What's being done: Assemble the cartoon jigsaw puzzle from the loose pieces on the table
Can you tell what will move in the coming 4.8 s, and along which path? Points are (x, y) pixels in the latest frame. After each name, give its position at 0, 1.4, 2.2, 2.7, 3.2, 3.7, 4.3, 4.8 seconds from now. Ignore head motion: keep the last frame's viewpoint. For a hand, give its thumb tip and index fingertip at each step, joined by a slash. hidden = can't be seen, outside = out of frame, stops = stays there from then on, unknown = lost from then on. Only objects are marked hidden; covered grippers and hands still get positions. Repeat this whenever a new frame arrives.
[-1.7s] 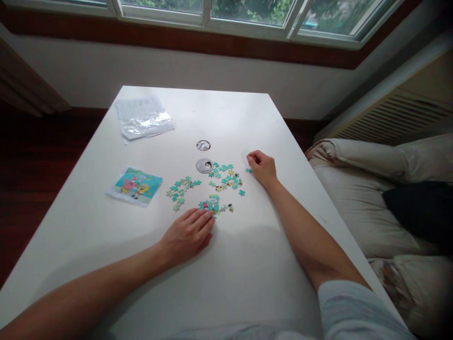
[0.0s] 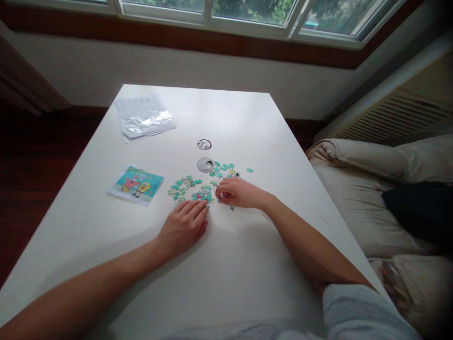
partly assembled cartoon puzzle section: (202, 199) (205, 213) (205, 213) (205, 213) (205, 213) (200, 213) stops
left hand: (205, 220)/(208, 210) (180, 201)/(184, 201) (184, 201)/(188, 199) (183, 203)/(188, 202) (188, 200)/(191, 199) (195, 197)/(197, 197) (195, 197)/(197, 197) (198, 199)/(198, 199)
right hand: (222, 200)/(221, 201) (219, 190)/(224, 193) (213, 191)/(217, 194) (212, 190)/(218, 193) (207, 206)/(209, 196) (202, 203)/(207, 196) stops

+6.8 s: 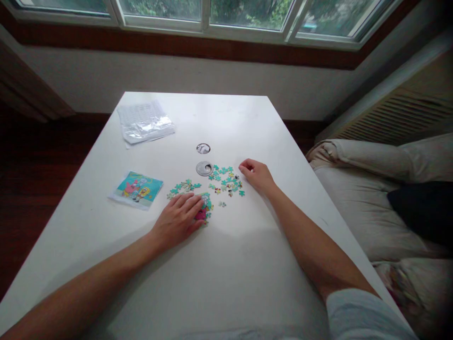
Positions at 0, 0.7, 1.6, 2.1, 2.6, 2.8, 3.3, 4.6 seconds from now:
left hand: (202, 219)/(206, 203) (200, 220)/(206, 206) (200, 224)/(204, 207) (196, 222)/(204, 210) (198, 222)/(204, 209) (199, 222)/(205, 208) (195, 221)/(203, 207) (197, 223)/(206, 214)
right hand: (241, 168)/(241, 171) (238, 175)/(237, 175) (246, 171)/(241, 171) (238, 175)/(235, 173) (238, 175)/(236, 173) (238, 175)/(236, 175) (237, 179)/(234, 180) (242, 183)/(238, 181)

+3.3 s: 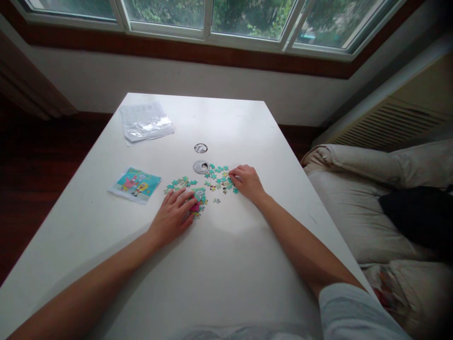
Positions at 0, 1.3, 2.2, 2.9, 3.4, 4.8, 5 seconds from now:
partly assembled cartoon puzzle section: (198, 202) (198, 201) (201, 200) (199, 200) (200, 198) (197, 193) (197, 193)
left hand: (190, 214)/(198, 201) (191, 215)/(201, 208) (201, 227)/(209, 215) (197, 219)/(204, 210) (199, 221)/(206, 207) (197, 217)/(202, 202) (198, 216)/(203, 202)
right hand: (231, 176)/(229, 177) (236, 181)/(233, 178) (235, 177)/(232, 175) (235, 177)/(232, 175) (235, 175)/(233, 174) (228, 182)/(225, 186) (227, 183)/(222, 184)

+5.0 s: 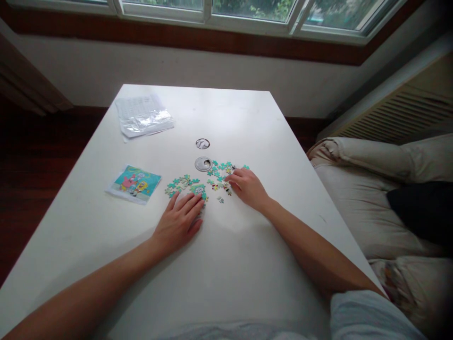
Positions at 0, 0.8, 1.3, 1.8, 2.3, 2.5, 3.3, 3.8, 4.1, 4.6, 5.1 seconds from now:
yellow and black puzzle piece: (229, 191) (225, 186) (224, 185) (212, 194) (211, 196) (211, 196) (210, 196) stops
right hand: (231, 182)/(227, 183) (225, 187)/(224, 182) (225, 186)/(225, 189) (215, 195)/(214, 196) (212, 195)/(212, 199) (213, 195)/(209, 193) (212, 198)/(210, 197) (214, 204)/(209, 203) (213, 205)/(209, 205) (214, 205)/(210, 206) (230, 172)/(229, 169)

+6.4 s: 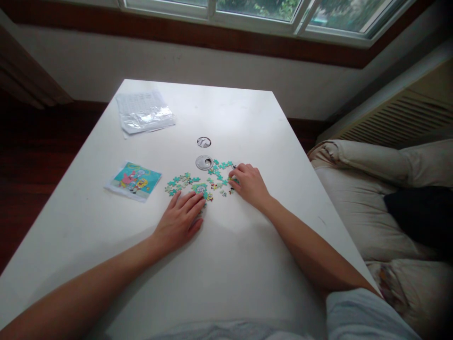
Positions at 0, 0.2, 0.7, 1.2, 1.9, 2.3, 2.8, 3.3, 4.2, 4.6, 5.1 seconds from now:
yellow and teal puzzle piece: (231, 178) (231, 179) (230, 181) (229, 183) (230, 182) (221, 189) (211, 192) (211, 196) stops
right hand: (230, 181)/(230, 178) (231, 182)/(230, 180) (231, 182)/(229, 179) (229, 185)/(227, 183) (231, 183)/(231, 185) (222, 190)/(213, 185) (214, 196)/(213, 195) (211, 196)/(211, 197) (212, 197)/(214, 199) (215, 196)/(213, 197) (218, 205)/(211, 206)

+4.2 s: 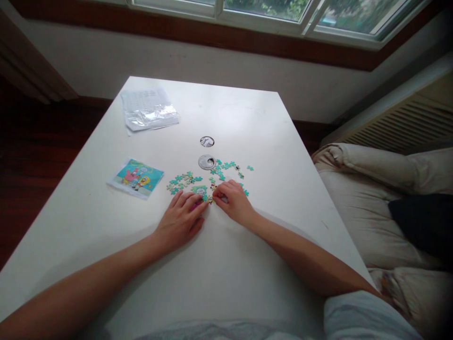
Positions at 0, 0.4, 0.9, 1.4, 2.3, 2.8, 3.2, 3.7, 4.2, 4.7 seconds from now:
yellow and white puzzle piece: (213, 187) (213, 187) (213, 187) (213, 187) (213, 187) (214, 187) (216, 189) (218, 190) (219, 193) (213, 198)
right hand: (214, 197)/(216, 199) (217, 196)/(215, 197) (220, 205)/(213, 206) (217, 205)/(211, 205) (219, 186)/(218, 185) (222, 185)/(214, 186) (220, 188)/(214, 188) (220, 193)/(217, 190) (221, 192)/(221, 195) (214, 198)/(216, 200)

